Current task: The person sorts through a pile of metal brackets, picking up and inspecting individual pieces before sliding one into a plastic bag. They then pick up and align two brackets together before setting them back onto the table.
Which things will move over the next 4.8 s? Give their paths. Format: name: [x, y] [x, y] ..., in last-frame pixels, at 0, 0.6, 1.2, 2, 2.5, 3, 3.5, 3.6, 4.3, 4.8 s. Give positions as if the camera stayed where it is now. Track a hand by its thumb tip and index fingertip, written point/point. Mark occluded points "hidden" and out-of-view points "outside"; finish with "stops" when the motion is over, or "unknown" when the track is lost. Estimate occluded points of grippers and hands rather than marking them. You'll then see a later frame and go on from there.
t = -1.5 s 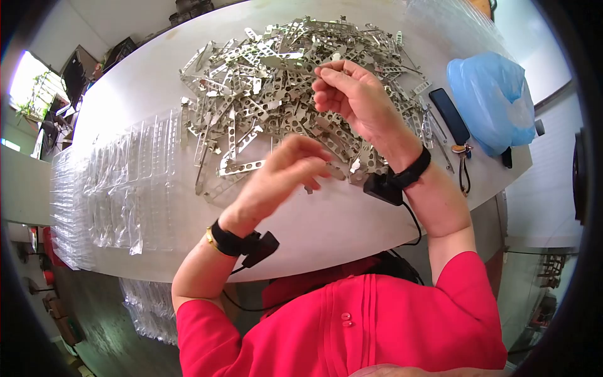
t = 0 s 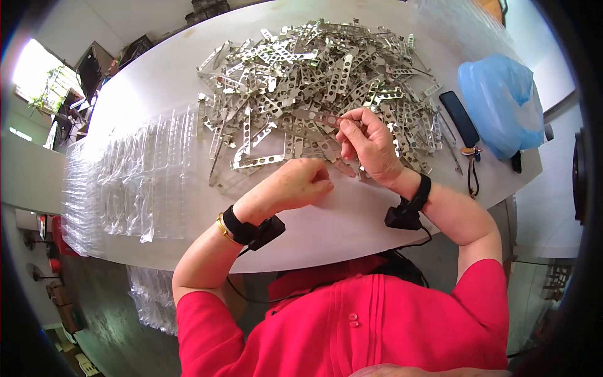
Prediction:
perforated metal bracket: [320, 118] [327, 89] [309, 124] [304, 149] [326, 197] [333, 199] [328, 205] stops
perforated metal bracket: hidden hidden hidden hidden hidden hidden hidden hidden [299, 123] [312, 129]
left hand: [327, 185]/[323, 180] [327, 155]/[326, 153] [301, 121]/[310, 123] [295, 138]/[301, 142] [330, 190]/[331, 176] [338, 194]/[341, 186] [295, 140]/[294, 136] [282, 131]/[280, 128] [278, 127]/[283, 108] [283, 127]/[291, 113]
right hand: [345, 123]/[341, 124] [347, 93]/[345, 94] [330, 112]/[326, 115] [313, 157]/[318, 164] [326, 127]/[327, 123] [319, 121]/[318, 118] [318, 118]/[318, 117] [319, 117]/[318, 115] [321, 126]/[319, 125] [344, 119]/[339, 117]

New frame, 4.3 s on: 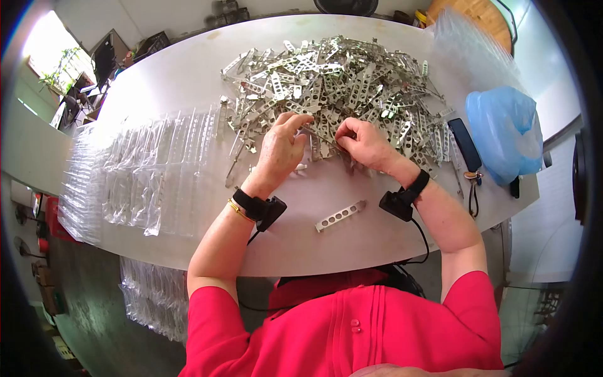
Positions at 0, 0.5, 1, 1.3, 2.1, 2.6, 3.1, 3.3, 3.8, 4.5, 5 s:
perforated metal bracket: [321, 135] [335, 141] [339, 140] [338, 142] [341, 137] [343, 129] [347, 137] [349, 139] [349, 141] [349, 142] [352, 146]
left hand: [302, 136]/[309, 119] [306, 137]/[315, 124] [309, 136]/[315, 129] [311, 132]/[317, 129] [310, 131]/[315, 126] [323, 129]/[325, 126] [326, 144]/[328, 145] [325, 149]/[331, 152] [330, 154]/[336, 153] [328, 152]/[334, 145] [335, 164]/[336, 162]
right hand: [342, 140]/[339, 139] [365, 135]/[360, 132] [367, 140]/[365, 138] [361, 143]/[360, 136] [353, 151]/[352, 138] [361, 138]/[360, 133] [378, 124]/[372, 137] [381, 122]/[372, 138] [381, 122]/[374, 137] [377, 129]/[368, 123] [370, 138]/[359, 127]

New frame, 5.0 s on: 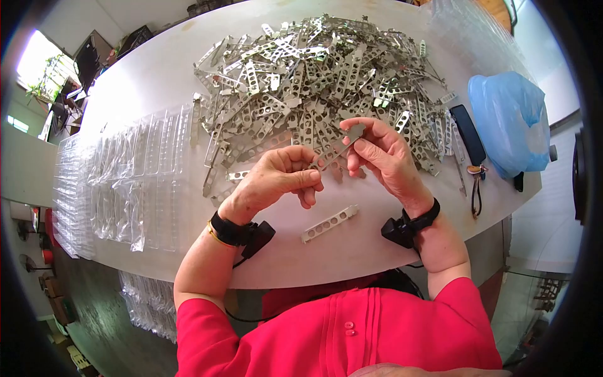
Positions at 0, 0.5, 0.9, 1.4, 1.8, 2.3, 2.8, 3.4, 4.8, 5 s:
perforated metal bracket: [331, 223] [331, 223] [331, 222] [341, 212] [326, 210] [323, 179] [323, 174] [328, 184] [336, 189] [334, 187]
perforated metal bracket: [337, 149] [346, 152] [358, 137] [360, 143] [371, 137] [357, 155] [349, 166] [343, 176] [345, 183] [346, 183]
left hand: [318, 172]/[320, 168] [328, 175]/[327, 168] [339, 211]/[331, 205] [340, 221]/[333, 209] [335, 191]/[329, 190] [334, 170]/[326, 168] [325, 164]/[321, 158] [330, 173]/[329, 170] [333, 177]/[333, 172] [330, 169]/[328, 171]
right hand: [360, 139]/[347, 125] [353, 149]/[343, 149] [366, 135]/[360, 139] [369, 135]/[364, 140] [379, 128]/[372, 132] [360, 145]/[355, 150] [353, 154]/[349, 157] [347, 165]/[340, 167] [347, 171]/[337, 173] [346, 167]/[340, 169]

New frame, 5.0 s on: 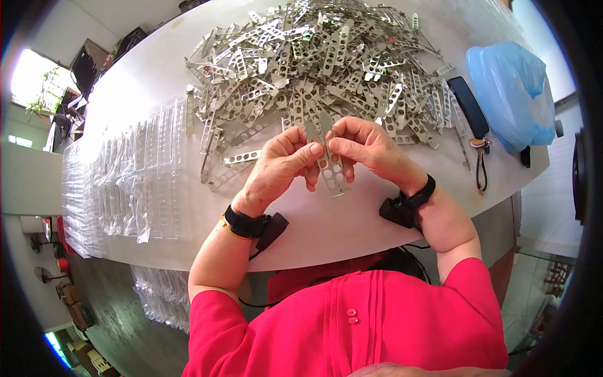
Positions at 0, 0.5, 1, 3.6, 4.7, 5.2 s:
perforated metal bracket: [335, 158] [332, 158] [332, 159] hidden [332, 171] [329, 168]

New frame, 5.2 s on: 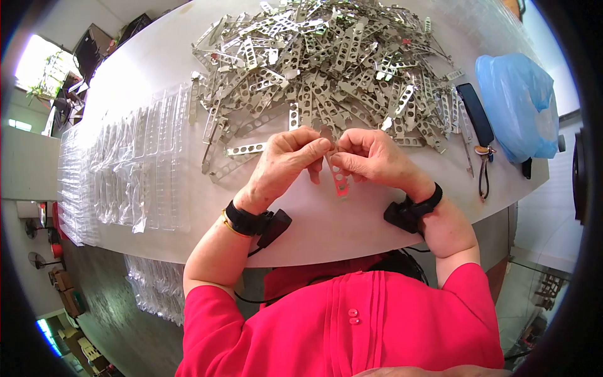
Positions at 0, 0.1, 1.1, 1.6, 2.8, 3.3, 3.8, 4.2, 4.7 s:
perforated metal bracket: [338, 166] [340, 166] [344, 153] [343, 155] [342, 156] [342, 156] [343, 156] [347, 152] [340, 156]
left hand: [324, 140]/[328, 152] [324, 140]/[328, 148] [322, 141]/[319, 120] [323, 143]/[320, 123] [325, 144]/[320, 123] [325, 145]/[320, 123] [325, 145]/[319, 123] [323, 143]/[320, 125] [324, 141]/[322, 128]
right hand: [335, 157]/[341, 163] [336, 157]/[344, 162] [345, 141]/[350, 146] [343, 146]/[346, 148] [342, 146]/[346, 149] [342, 147]/[346, 149] [342, 147]/[346, 150] [345, 141]/[350, 145] [342, 147]/[344, 151]

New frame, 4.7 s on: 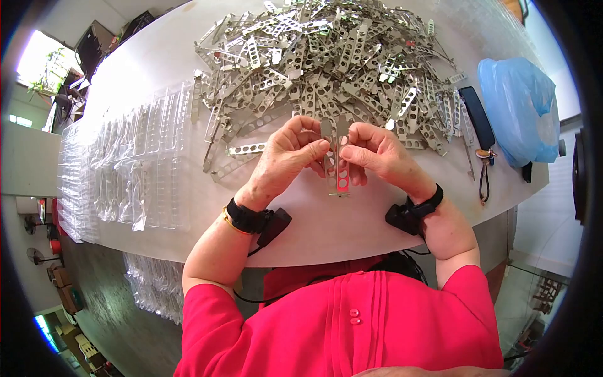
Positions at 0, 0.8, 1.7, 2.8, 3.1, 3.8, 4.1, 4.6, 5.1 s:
perforated metal bracket: [330, 158] [331, 162] [331, 159] [330, 167] [337, 158] [355, 122] [353, 122] stops
perforated metal bracket: [343, 156] [341, 164] [339, 160] [335, 167] [342, 158] [357, 127] [355, 125] stops
left hand: [327, 142]/[325, 129] [327, 148]/[325, 133] [324, 141]/[323, 136] [337, 156]/[336, 154] [332, 152]/[334, 146] [333, 153]/[330, 121] [328, 145]/[330, 129] [319, 134]/[318, 125] [322, 137]/[320, 130]
right hand: [345, 148]/[347, 152] [342, 155]/[344, 158] [341, 150]/[344, 152] [344, 148]/[344, 144] [353, 137]/[352, 133] [387, 105]/[383, 103] [384, 109]/[380, 105] [373, 120]/[372, 110] [368, 124]/[367, 116]

